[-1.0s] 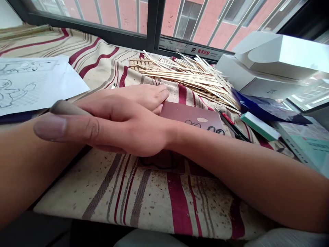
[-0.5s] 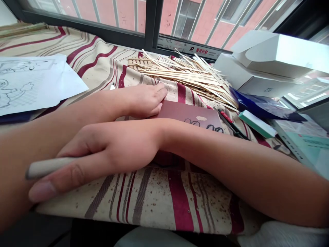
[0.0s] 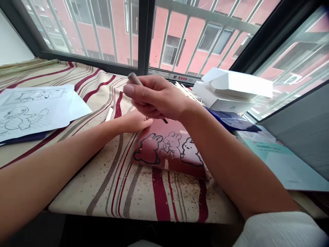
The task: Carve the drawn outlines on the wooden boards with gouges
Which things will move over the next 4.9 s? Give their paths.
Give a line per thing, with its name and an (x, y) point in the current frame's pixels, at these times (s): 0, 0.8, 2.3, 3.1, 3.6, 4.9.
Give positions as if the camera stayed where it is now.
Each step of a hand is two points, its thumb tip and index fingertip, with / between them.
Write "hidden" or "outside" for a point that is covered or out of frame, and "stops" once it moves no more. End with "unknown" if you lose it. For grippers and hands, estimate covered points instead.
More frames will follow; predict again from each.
wood-handled carving gouge: (147, 95) (170, 110) (165, 110) (152, 101) (151, 100) (150, 104)
dark red wooden board with cartoon outlines: (170, 148) (171, 145) (173, 147) (172, 155) stops
left hand: (152, 121)/(154, 121) (133, 138)/(140, 119) (151, 136)/(141, 125) (152, 136)/(138, 126) (151, 137)/(139, 124) (151, 135)/(130, 134)
right hand: (119, 94)/(144, 102) (168, 114)/(170, 116) (163, 115)/(167, 119) (144, 77)/(151, 95) (148, 73)/(154, 96) (140, 84)/(148, 97)

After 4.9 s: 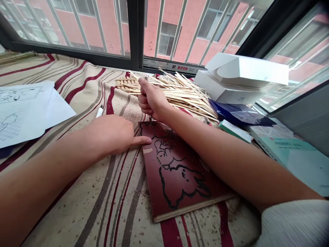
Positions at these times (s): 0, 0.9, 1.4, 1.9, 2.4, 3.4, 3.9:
wood-handled carving gouge: (148, 101) (145, 99) (141, 96) (145, 107) (148, 97) (147, 97) (145, 102)
left hand: (150, 140)/(125, 138) (153, 145)/(133, 132) (153, 144)/(129, 137) (152, 143)/(126, 136) (153, 145)/(135, 133) (152, 145)/(136, 125) (152, 149)/(136, 128)
right hand: (134, 75)/(144, 92) (127, 73)/(139, 91) (122, 79)/(135, 96) (132, 75)/(142, 95) (136, 66)/(146, 93) (130, 70)/(145, 94) (132, 85)/(142, 97)

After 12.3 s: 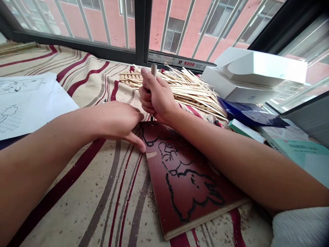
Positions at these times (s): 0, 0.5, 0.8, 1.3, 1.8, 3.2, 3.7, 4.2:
wood-handled carving gouge: (153, 93) (153, 94) (154, 103) (157, 92) (157, 93) (152, 98) (152, 103) (159, 94)
left hand: (147, 150)/(136, 128) (144, 149)/(141, 126) (146, 146)/(141, 125) (147, 147)/(140, 125) (148, 147)/(142, 125) (146, 148)/(145, 123) (140, 147)/(147, 125) (146, 150)/(145, 125)
right hand: (141, 51)/(151, 88) (143, 64)/(151, 88) (141, 70)/(152, 90) (145, 56)/(156, 87) (146, 61)/(155, 87) (140, 73)/(148, 88) (141, 82)/(149, 93) (151, 68)/(158, 86)

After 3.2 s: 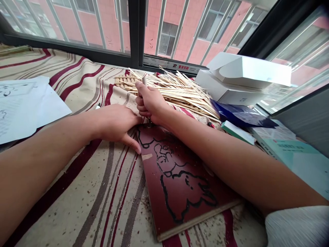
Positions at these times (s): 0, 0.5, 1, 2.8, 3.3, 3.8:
wood-handled carving gouge: (147, 102) (147, 106) (153, 98) (150, 97) (145, 101) (149, 98)
right hand: (134, 77)/(142, 92) (136, 86)/(143, 97) (144, 73)/(152, 90) (138, 70)/(147, 91) (131, 78)/(141, 93) (136, 73)/(146, 91)

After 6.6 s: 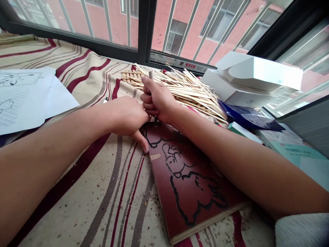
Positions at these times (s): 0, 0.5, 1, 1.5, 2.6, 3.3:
left hand: (147, 143)/(146, 124) (146, 150)/(145, 126) (147, 150)/(145, 127) (147, 148)/(146, 126) (148, 147)/(147, 124) (146, 150)/(144, 123)
right hand: (141, 75)/(150, 91) (141, 77)/(151, 91) (146, 67)/(156, 87) (147, 67)/(156, 89) (149, 71)/(157, 88) (141, 79)/(151, 91)

